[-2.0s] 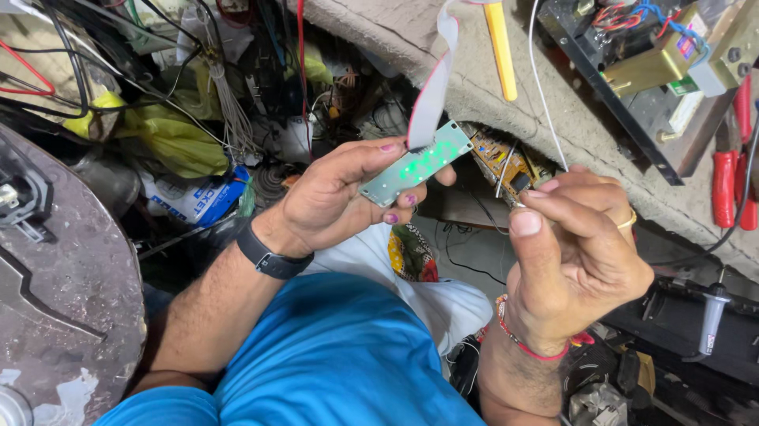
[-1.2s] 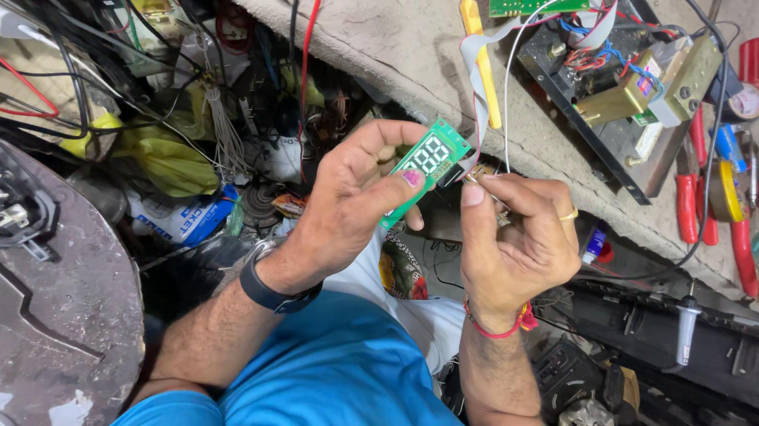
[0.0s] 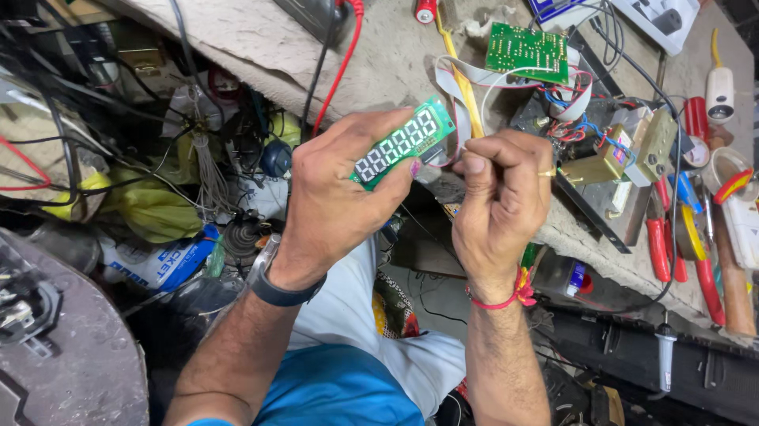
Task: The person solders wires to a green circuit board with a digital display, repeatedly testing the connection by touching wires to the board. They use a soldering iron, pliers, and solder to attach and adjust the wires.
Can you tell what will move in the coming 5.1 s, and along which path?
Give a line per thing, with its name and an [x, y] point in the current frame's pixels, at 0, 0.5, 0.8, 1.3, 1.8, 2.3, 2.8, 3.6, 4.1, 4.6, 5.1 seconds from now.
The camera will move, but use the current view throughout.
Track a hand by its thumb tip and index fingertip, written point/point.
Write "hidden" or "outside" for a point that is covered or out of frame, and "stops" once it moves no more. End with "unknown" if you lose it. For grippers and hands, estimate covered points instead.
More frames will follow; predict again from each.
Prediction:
right hand: [471, 151]/[474, 148] [454, 146]/[460, 140] [452, 145]/[458, 140] [452, 145]/[459, 142] [449, 146]/[458, 144] [446, 146]/[455, 144] [451, 141]/[458, 138] [429, 157]/[441, 156] [427, 155]/[439, 154] [429, 155]/[441, 151] [433, 152]/[443, 149]

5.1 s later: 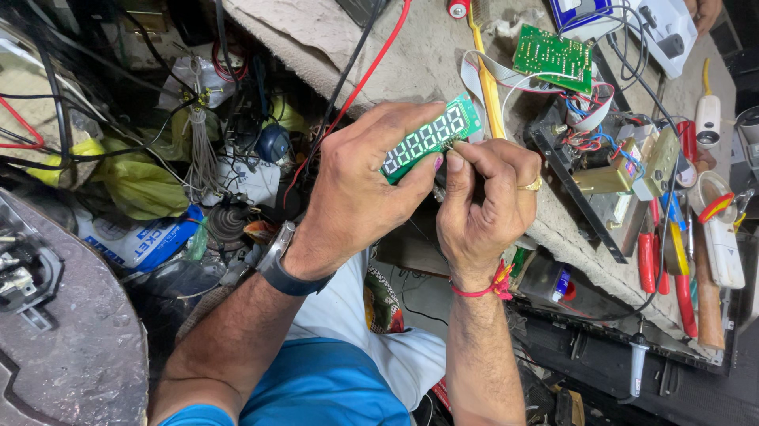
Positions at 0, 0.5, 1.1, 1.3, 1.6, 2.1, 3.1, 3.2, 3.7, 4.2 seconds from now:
right hand: [453, 150]/[465, 148] [452, 151]/[465, 146] [453, 150]/[462, 148] [453, 149]/[463, 147] [454, 150]/[464, 148] [459, 147]/[468, 147] [464, 144]/[473, 145] stops

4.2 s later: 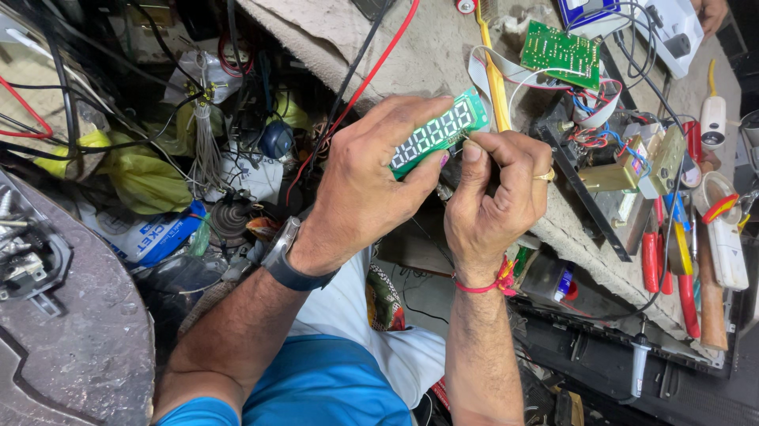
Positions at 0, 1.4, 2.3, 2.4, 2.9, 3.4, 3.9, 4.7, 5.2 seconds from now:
green digital display board: [436, 135] [436, 133] [436, 133] [436, 133] [432, 127] [394, 135] [377, 161] [378, 208] [378, 208]
thin white wire: [517, 88] [516, 86] [517, 86] [517, 86] [524, 77] [532, 102] [580, 181] [431, 170] [386, 156]
square green circuit board: [560, 54] [560, 54] [560, 54] [560, 54] [560, 54] [560, 54] [560, 54] [560, 68] [557, 78]
left hand: [441, 157]/[447, 99] [440, 156]/[446, 99] [439, 154]/[444, 98] [441, 155]/[445, 100] [444, 145]/[450, 80] [431, 171]/[431, 95] [460, 194]/[449, 118] [530, 72]/[545, 65] [540, 70]/[537, 63]
right hand: [472, 139]/[481, 139] [475, 140]/[483, 141] [475, 138]/[483, 139] [477, 139]/[486, 140] [483, 129]/[490, 130] [525, 186]/[540, 179] [551, 293]/[583, 299] [471, 312]/[513, 292] [579, 303]/[591, 300]

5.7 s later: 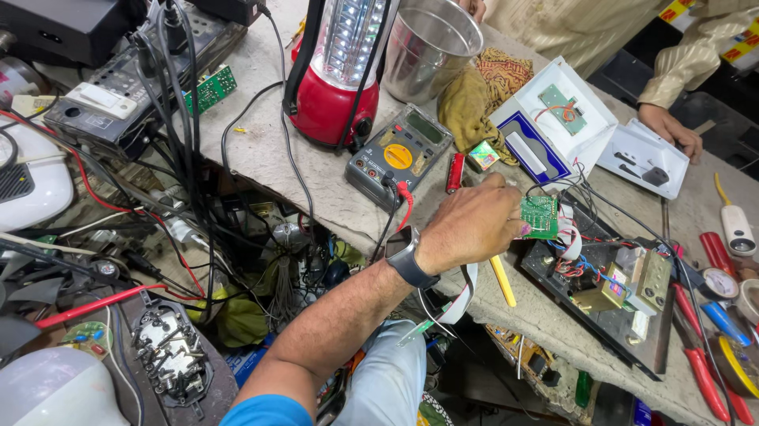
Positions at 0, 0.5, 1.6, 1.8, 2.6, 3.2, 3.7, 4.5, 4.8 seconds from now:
thin white wire: [421, 298] [421, 299] [445, 301] [445, 303] [448, 304] [448, 305] [448, 303] [450, 298] [451, 297]
square green circuit board: [536, 218] [539, 222] [558, 231] stops
soldering iron with gray-blue handle: hidden hidden outside [608, 419] [597, 409] [590, 406] [581, 401] outside outside
left hand: [523, 227]/[508, 216] [533, 243]/[507, 233] [551, 255]/[544, 245] [549, 256]/[543, 248] [546, 257]/[538, 245] [545, 257]/[539, 245] [546, 257]/[539, 245] [556, 257]/[547, 244] [560, 256]/[554, 245]
right hand: [673, 404]/[691, 405] [673, 394]/[691, 396] [613, 413]/[653, 421] [597, 390]/[635, 395] [584, 381]/[622, 385] [579, 378]/[618, 385] [573, 370]/[611, 380] outside outside

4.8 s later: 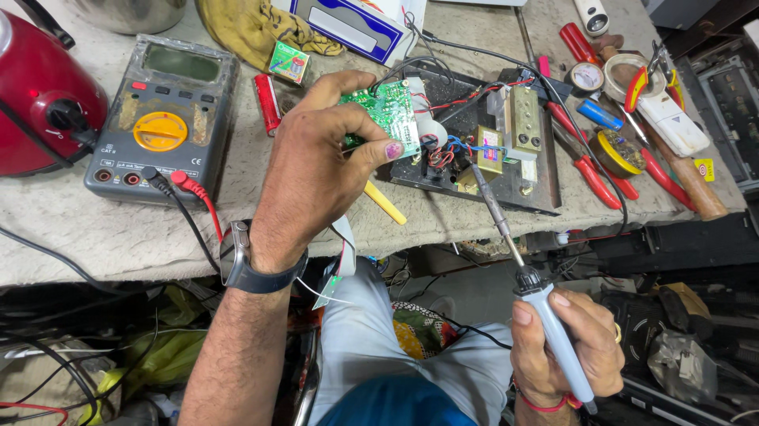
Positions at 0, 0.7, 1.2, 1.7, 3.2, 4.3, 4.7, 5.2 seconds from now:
thin white wire: [299, 280] [305, 282] [299, 284] [306, 282] [313, 283] stops
soldering iron with gray-blue handle: [538, 298] [533, 305] [523, 293] [527, 274] [521, 240] [517, 237] [515, 236] [520, 228]
left hand: [395, 153]/[382, 143] [390, 150]/[373, 148] [388, 154]/[368, 154] stops
right hand: [522, 303]/[560, 297] [518, 307]/[555, 302] [510, 300]/[546, 292] [518, 277]/[555, 272] [512, 243]/[547, 236] [506, 242]/[546, 232] [505, 239]/[543, 229] [510, 238]/[544, 227]

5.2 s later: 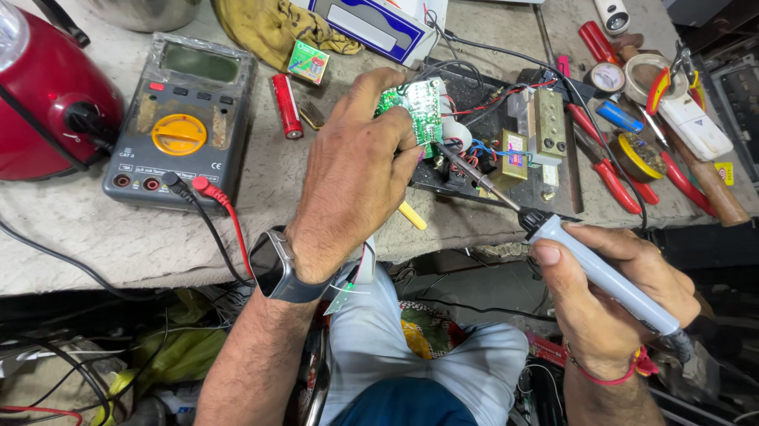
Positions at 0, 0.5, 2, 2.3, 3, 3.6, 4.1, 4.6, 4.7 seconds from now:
green digital display board: [340, 297] [340, 297] [340, 297] [340, 297] [340, 297] [332, 294] [345, 331] [321, 342] [310, 363]
thin white wire: [336, 289] [334, 288] hidden hidden [224, 386] [285, 274] [447, 408] [392, 392] [386, 391]
square green circuit board: [410, 116] [410, 115] hidden [446, 143] [342, 161] stops
soldering iron with gray-blue handle: [551, 232] [554, 253] [743, 315] [705, 279] hidden hidden hidden hidden hidden
right hand: [542, 243]/[577, 231] [546, 257]/[587, 251] outside [722, 276]/[713, 279] [550, 295]/[550, 308] [302, 379]/[294, 339] [563, 338]/[544, 325] [517, 354]/[506, 320] [510, 348]/[504, 320]

